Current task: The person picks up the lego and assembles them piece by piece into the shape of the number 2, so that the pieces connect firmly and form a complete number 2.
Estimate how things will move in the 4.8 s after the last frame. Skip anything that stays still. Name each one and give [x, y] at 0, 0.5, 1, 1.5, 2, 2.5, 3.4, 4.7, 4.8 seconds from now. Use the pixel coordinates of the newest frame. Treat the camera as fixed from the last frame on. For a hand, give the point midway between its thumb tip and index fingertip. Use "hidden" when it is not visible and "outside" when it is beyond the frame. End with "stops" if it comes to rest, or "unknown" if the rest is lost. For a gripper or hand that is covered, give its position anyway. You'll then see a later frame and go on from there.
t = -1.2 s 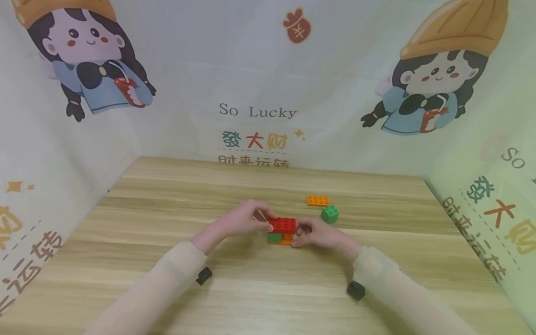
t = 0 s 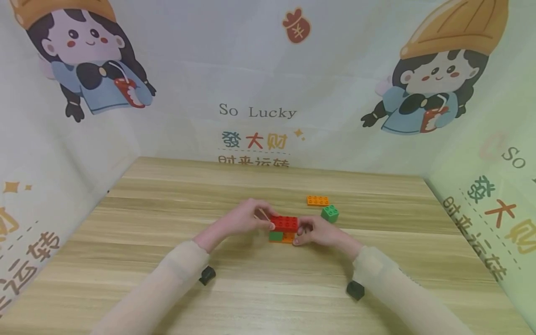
green square lego brick: [330, 214] [330, 214] [330, 214] [330, 214] [330, 214] [330, 214] [329, 215] [325, 203] [324, 202]
right hand: [286, 232] [287, 231] [287, 230] [287, 231] [290, 221] [300, 204] [316, 211] [312, 198] [311, 197]

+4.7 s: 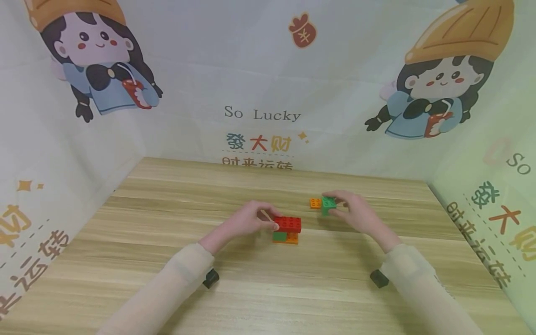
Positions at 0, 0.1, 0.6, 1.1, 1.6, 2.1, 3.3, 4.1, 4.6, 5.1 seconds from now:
green square lego brick: [328, 206] [327, 205] [320, 201] [312, 203] [304, 205] [300, 208] [296, 215] stops
right hand: [315, 200] [314, 199] [309, 198] [301, 199] [294, 202] [291, 204] [287, 211] stops

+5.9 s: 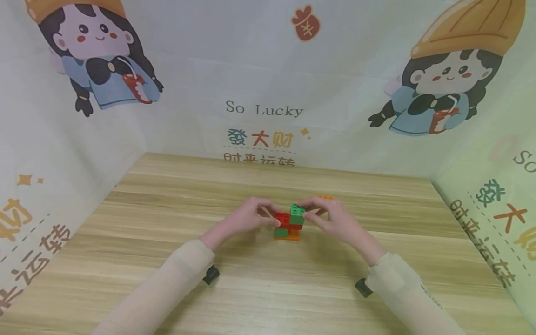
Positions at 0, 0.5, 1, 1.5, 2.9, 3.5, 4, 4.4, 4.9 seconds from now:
right hand: [291, 208] [292, 208] [290, 207] [291, 208] [291, 207] [298, 191] [304, 183] [306, 182] [308, 185]

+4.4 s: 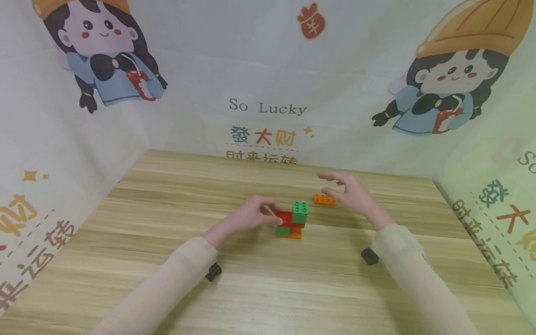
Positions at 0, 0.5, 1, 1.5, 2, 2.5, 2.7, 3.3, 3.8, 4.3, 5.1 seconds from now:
flat orange lego plate: [324, 199] [324, 199] [324, 199] [324, 199] [325, 199] [325, 199] [324, 200] [324, 200] [322, 195] [317, 186] [301, 186]
right hand: [309, 181] [311, 184] [313, 189] [314, 195] [315, 198] [315, 198] [315, 198] [316, 199] [314, 194] [308, 187] [295, 187]

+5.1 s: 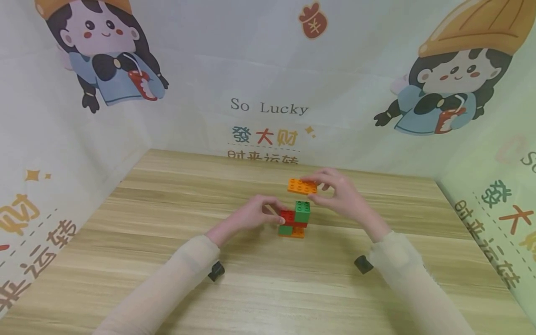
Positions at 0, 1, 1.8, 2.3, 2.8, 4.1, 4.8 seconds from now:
flat orange lego plate: [302, 186] [297, 198] [296, 203] [296, 203] [296, 203] [296, 203] [296, 192]
right hand: [296, 187] [291, 198] [291, 202] [294, 200] [294, 201] [294, 200] [293, 196]

